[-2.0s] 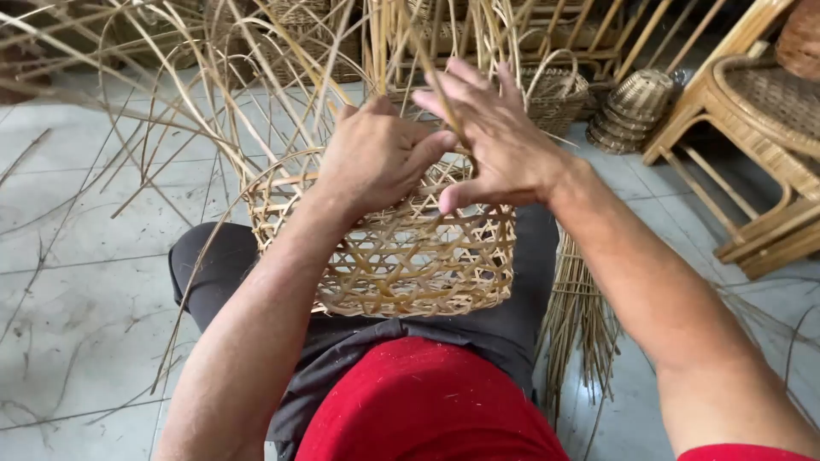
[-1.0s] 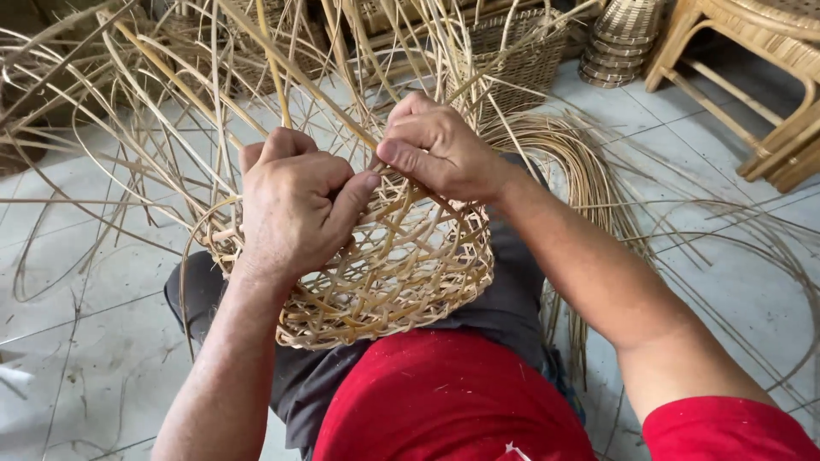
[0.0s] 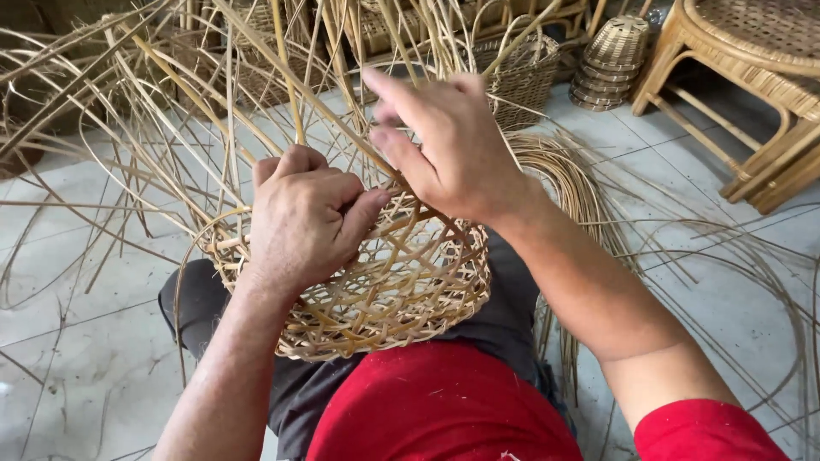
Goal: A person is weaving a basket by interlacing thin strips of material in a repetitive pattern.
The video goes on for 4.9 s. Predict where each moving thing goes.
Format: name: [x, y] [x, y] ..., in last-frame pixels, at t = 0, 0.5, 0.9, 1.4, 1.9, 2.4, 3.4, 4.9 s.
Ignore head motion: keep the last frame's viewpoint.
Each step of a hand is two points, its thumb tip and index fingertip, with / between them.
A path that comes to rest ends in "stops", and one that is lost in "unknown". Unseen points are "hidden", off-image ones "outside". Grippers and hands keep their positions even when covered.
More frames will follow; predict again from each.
unfinished open-weave rattan basket: [363, 266] [355, 261] [343, 268] [362, 264] [366, 263] [362, 266] [351, 275] [359, 270]
left hand: [389, 197]/[345, 224] [383, 190]/[345, 217] [364, 190]/[351, 202] [314, 122]/[297, 47] [404, 174]/[339, 201] [295, 148]/[262, 138] [270, 179]/[213, 192] [390, 253]/[352, 188]
right hand: [372, 133]/[362, 77] [290, 99]/[294, 100] [362, 245]/[344, 165] [369, 240]/[368, 185] [371, 241]/[336, 171] [370, 243]/[354, 189] [362, 257]/[341, 189] [399, 194]/[359, 163]

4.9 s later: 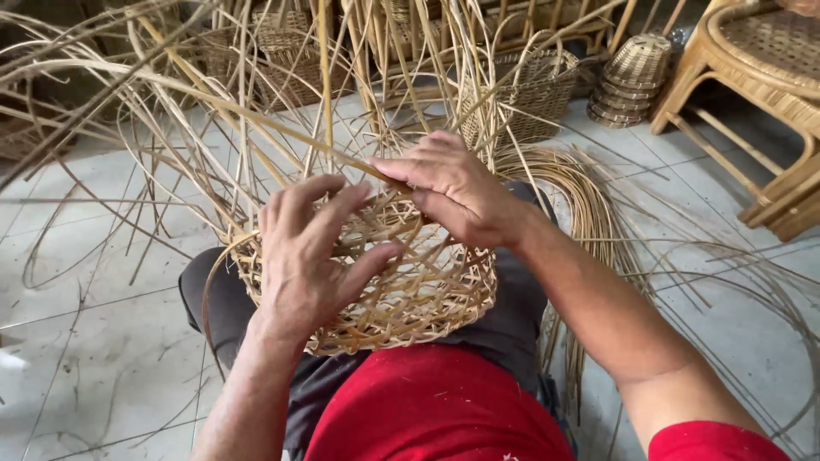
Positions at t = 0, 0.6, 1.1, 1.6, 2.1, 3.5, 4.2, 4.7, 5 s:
unfinished open-weave rattan basket: [369, 266] [364, 272] [359, 273] [373, 248] [364, 260] [352, 269] [351, 255] [353, 276] [384, 269]
left hand: [400, 252]/[367, 187] [382, 255]/[357, 186] [375, 256]/[354, 192] [403, 218]/[375, 169] [393, 227]/[378, 184] [326, 231]/[329, 211] [109, 266]/[108, 265] [248, 291]/[220, 230] [251, 286]/[233, 248]
right hand: [412, 196]/[376, 164] [424, 196]/[384, 172] [451, 207]/[453, 159] [490, 181]/[480, 153] [367, 253]/[370, 176] [366, 242]/[366, 194] [379, 201]/[358, 165] [401, 311]/[375, 268] [411, 358]/[391, 309]

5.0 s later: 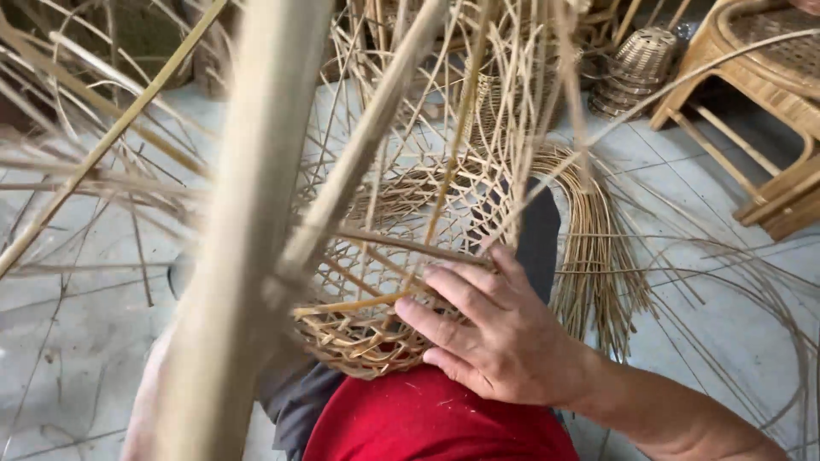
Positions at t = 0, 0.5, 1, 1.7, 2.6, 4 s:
unfinished open-weave rattan basket: [391, 262] [364, 257] [320, 127] [323, 136] [361, 181] [368, 206]
left hand: [248, 278]/[228, 237] [247, 300]/[230, 217] [137, 116]/[174, 117] [185, 124]/[183, 106] [299, 232]/[285, 209] [328, 278]/[321, 260]
right hand: [421, 357]/[403, 307] [518, 239]/[505, 197] [469, 91]/[462, 36] [469, 72]/[441, 62] [427, 128]/[427, 151] [428, 241]/[425, 256]

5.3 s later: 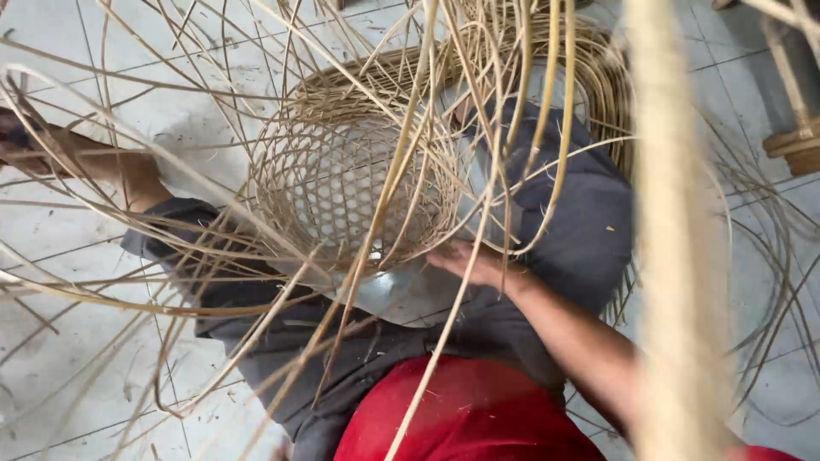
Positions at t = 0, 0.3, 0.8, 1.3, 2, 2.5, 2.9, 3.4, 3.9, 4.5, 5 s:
unfinished open-weave rattan basket: [355, 192] [367, 201] [367, 201] [367, 201] [342, 177] [353, 211] [345, 209] [348, 197] [348, 195] [379, 336] [381, 324]
right hand: [427, 258]/[446, 244] [607, 302]/[603, 284] [699, 230]/[720, 205] [404, 180]/[367, 71] [417, 240]/[432, 192] [414, 240]/[429, 196] [435, 261]/[430, 215] [442, 293]/[460, 268] [456, 327]/[456, 290] [366, 446]/[367, 342] unknown

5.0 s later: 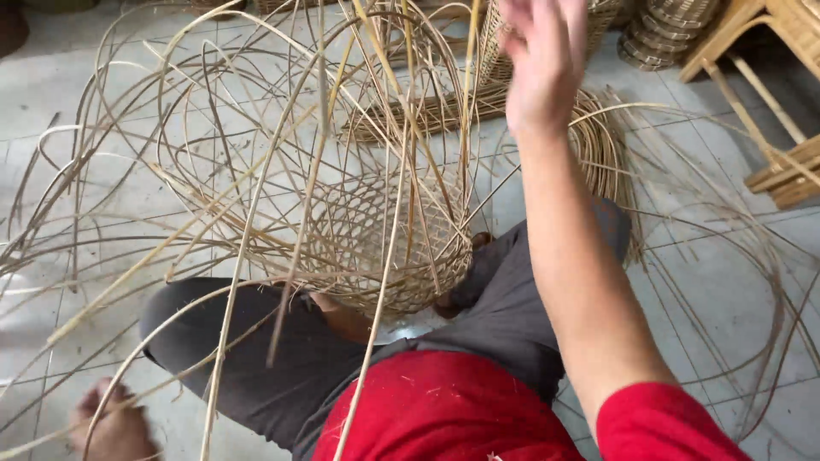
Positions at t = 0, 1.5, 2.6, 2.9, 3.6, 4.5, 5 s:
unfinished open-weave rattan basket: [387, 243] [360, 190] [216, 88] [304, 62] [418, 150] [329, 229] [286, 220]
left hand: [104, 379]/[115, 385] [333, 223]/[298, 189] outside/[21, 99] [163, 92]/[158, 77] [384, 140]/[397, 128] [238, 317]/[207, 277] [114, 253]/[161, 211]

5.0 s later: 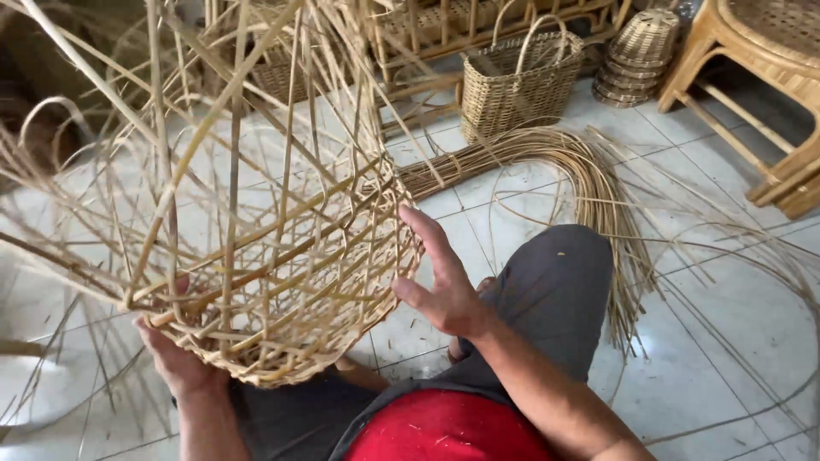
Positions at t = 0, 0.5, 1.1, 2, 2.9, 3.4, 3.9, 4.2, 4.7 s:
unfinished open-weave rattan basket: [288, 282] [309, 241] [369, 299] [393, 305] [394, 320] [397, 336] [400, 327] stops
left hand: [140, 323]/[182, 284] [253, 261]/[195, 185] [401, 338]/[349, 274] [388, 322]/[369, 286] [385, 287]/[368, 253] [381, 296]/[361, 282] [360, 273]/[361, 264] [359, 266]/[360, 260] [364, 290]/[361, 258]
right hand: [395, 282]/[402, 211] [448, 260]/[437, 229] [476, 251]/[483, 211] [415, 245]/[403, 230] [401, 252]/[392, 246] [403, 265]/[398, 257] [390, 285]/[390, 249] [391, 278]/[392, 244] [398, 270]/[392, 244]

